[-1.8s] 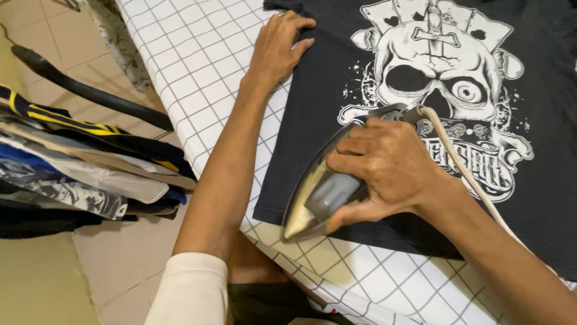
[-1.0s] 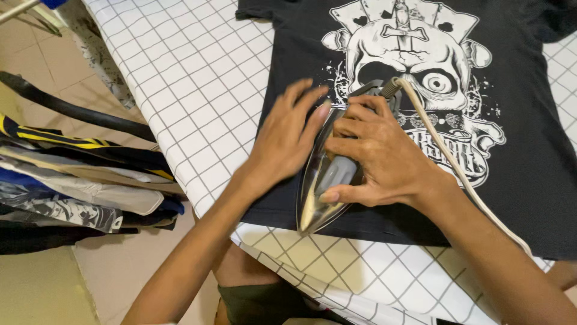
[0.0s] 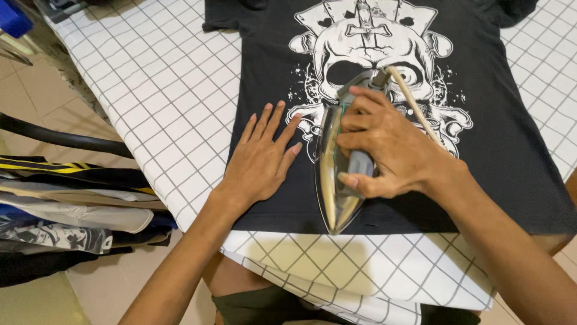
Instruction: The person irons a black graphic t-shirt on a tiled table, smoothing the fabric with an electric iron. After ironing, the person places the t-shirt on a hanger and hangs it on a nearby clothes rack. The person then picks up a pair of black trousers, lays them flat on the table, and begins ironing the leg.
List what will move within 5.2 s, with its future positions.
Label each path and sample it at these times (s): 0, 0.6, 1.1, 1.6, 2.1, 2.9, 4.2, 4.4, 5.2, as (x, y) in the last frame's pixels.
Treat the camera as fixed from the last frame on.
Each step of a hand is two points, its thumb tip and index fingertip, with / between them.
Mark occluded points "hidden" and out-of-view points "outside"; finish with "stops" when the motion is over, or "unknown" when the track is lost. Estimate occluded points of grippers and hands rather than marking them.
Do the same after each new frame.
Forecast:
electric iron: (350, 162) (388, 169) (428, 133) (543, 75) outside outside (544, 65) stops
black skull-print t-shirt: (374, 81) (374, 81) (374, 81) (374, 81) (374, 81) (374, 81) (372, 97) (364, 101) (364, 101)
black plastic hanger: (54, 137) (54, 137) (54, 137) (54, 137) (54, 137) (54, 137) (54, 137) (54, 137) (33, 143)
left hand: (297, 149)/(296, 115) (298, 148)/(297, 113) (299, 144)/(295, 111) (391, 125)/(373, 84) (402, 106)/(382, 73) (395, 108)/(375, 72) (239, 154)/(215, 138) (222, 143)/(192, 120) (88, 138)/(61, 157)
right hand: (348, 184)/(346, 150) (379, 194)/(375, 162) (434, 121)/(440, 112) outside/(565, 75) outside outside unknown

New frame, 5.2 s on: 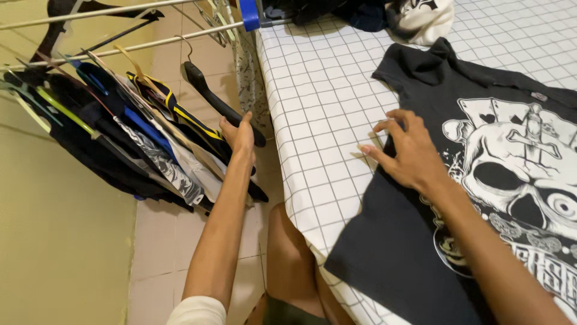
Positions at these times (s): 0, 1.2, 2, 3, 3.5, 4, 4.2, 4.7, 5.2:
black skull-print t-shirt: (518, 203) (518, 203) (518, 203) (518, 203) (518, 203) (492, 220) (492, 220) (494, 222) (511, 207)
black plastic hanger: (216, 101) (228, 100) (340, 91) (501, 114) (571, 119) outside outside outside outside
left hand: (250, 114)/(222, 118) (255, 120)/(244, 118) (378, 132)/(369, 109) (510, 111)/(500, 105) (489, 95)/(483, 90) (491, 92)/(494, 80) (499, 88)/(498, 71) (511, 60)/(497, 60) (521, 49)/(513, 47)
right hand: (365, 151)/(379, 130) (361, 155)/(373, 136) (403, 118)/(395, 118) (533, 129)/(514, 132) outside outside outside outside outside

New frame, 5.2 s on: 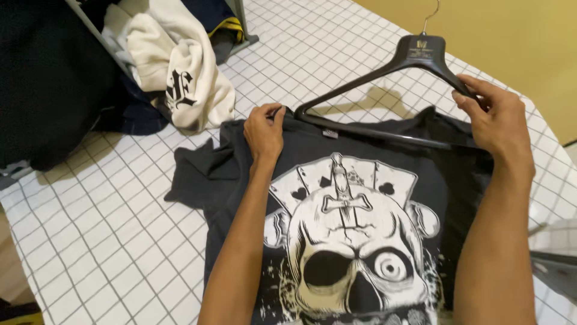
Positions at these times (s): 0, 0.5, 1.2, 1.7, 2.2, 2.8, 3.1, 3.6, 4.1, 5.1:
black plastic hanger: (410, 77) (402, 79) (355, 87) (339, 89) (328, 94) (322, 94) (324, 97) (307, 75) (301, 71) (306, 70)
left hand: (284, 111)/(279, 108) (281, 105)/(276, 106) (285, 99)/(280, 97) (286, 90)/(282, 89) (293, 84)/(288, 83) (320, 88)/(295, 80) (329, 111)/(300, 78) (289, 87)/(269, 55) (286, 81)/(264, 56) (301, 85)/(271, 58)
right hand: (454, 99)/(459, 80) (444, 98)/(445, 77) (393, 105)/(393, 86) (380, 111)/(375, 90) (370, 126)/(365, 102) (362, 131)/(355, 107) (364, 128)/(356, 110) (399, 137)/(394, 141) (368, 143)/(371, 145) (425, 109)/(423, 105)

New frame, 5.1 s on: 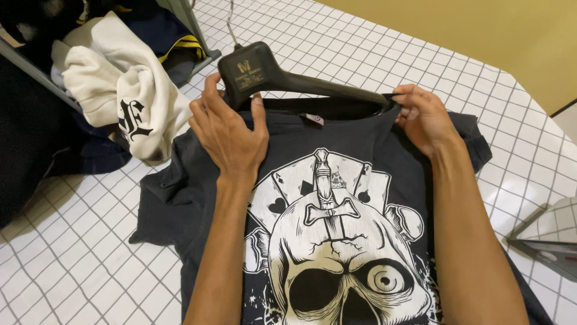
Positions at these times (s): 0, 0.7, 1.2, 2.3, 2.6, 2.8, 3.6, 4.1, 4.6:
black plastic hanger: (261, 81) (273, 93) (284, 94) (308, 77) (306, 75) (298, 69) (295, 69) (297, 74) (297, 67)
left hand: (259, 98)/(219, 74) (269, 109)/(242, 87) (243, 115)/(238, 131) (240, 115)/(237, 121) (245, 115)/(234, 124) (240, 113)/(228, 125) (244, 114)/(231, 127) (252, 116)/(231, 124) (249, 115)/(233, 124)
right hand: (399, 99)/(397, 95) (326, 103)/(328, 89) (325, 113)/(327, 102) (351, 98)/(371, 95) (350, 96)/(365, 90) (353, 99)/(365, 87) (359, 93)/(367, 90) (409, 106)/(415, 106) (477, 96)/(479, 97)

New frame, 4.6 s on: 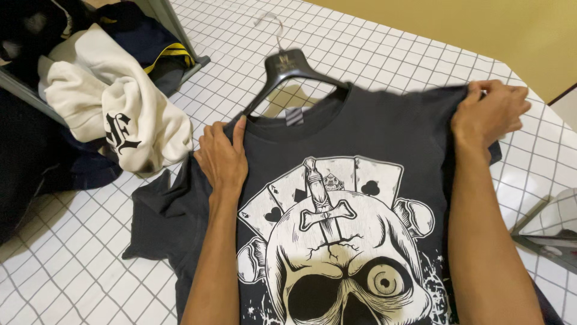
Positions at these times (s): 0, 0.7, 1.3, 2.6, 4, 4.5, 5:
black skull-print t-shirt: (338, 260) (336, 261) (339, 264) (347, 274) outside outside outside
black plastic hanger: (288, 69) (299, 68) (306, 76) (326, 80) outside outside outside
left hand: (242, 120)/(227, 130) (251, 123)/(238, 123) (253, 123)/(242, 124) (239, 140)/(218, 121) outside outside outside
right hand: (475, 87)/(477, 88) (355, 91)/(362, 87) (363, 90)/(368, 95) (363, 105)/(379, 104) outside outside outside

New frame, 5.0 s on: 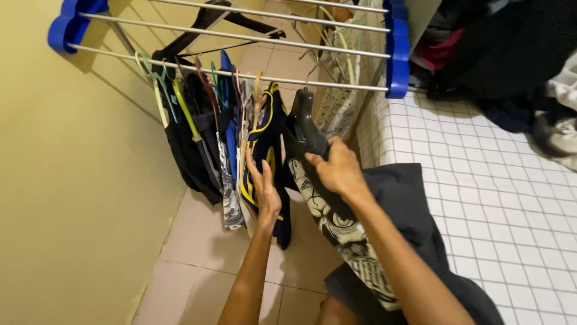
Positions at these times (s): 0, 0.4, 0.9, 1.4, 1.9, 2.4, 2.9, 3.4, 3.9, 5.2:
black skull-print t-shirt: (352, 230) (290, 169) (284, 146) (297, 156) stops
black plastic hanger: (305, 117) (283, 122) (281, 119) (288, 111) stops
black trousers: (509, 54) (509, 54) (509, 54) (509, 54) (509, 54) (509, 54) (513, 67) (526, 92) (559, 102) outside
left hand: (263, 163)/(249, 147) (274, 176)/(260, 154) (277, 178)/(270, 157) (318, 198)/(304, 169) (456, 180)/(439, 145) (509, 101)/(466, 65) (484, 125)/(479, 110) (530, 164)/(523, 151) (528, 130)/(526, 101) (470, 72)/(467, 55)
right hand: (309, 157)/(326, 150) (277, 164)/(292, 157) (275, 177)/(279, 162) (387, 144)/(384, 133) (567, 196)/(569, 194) (568, 200)/(566, 201) (568, 202)/(567, 203) (535, 112)/outside outside outside

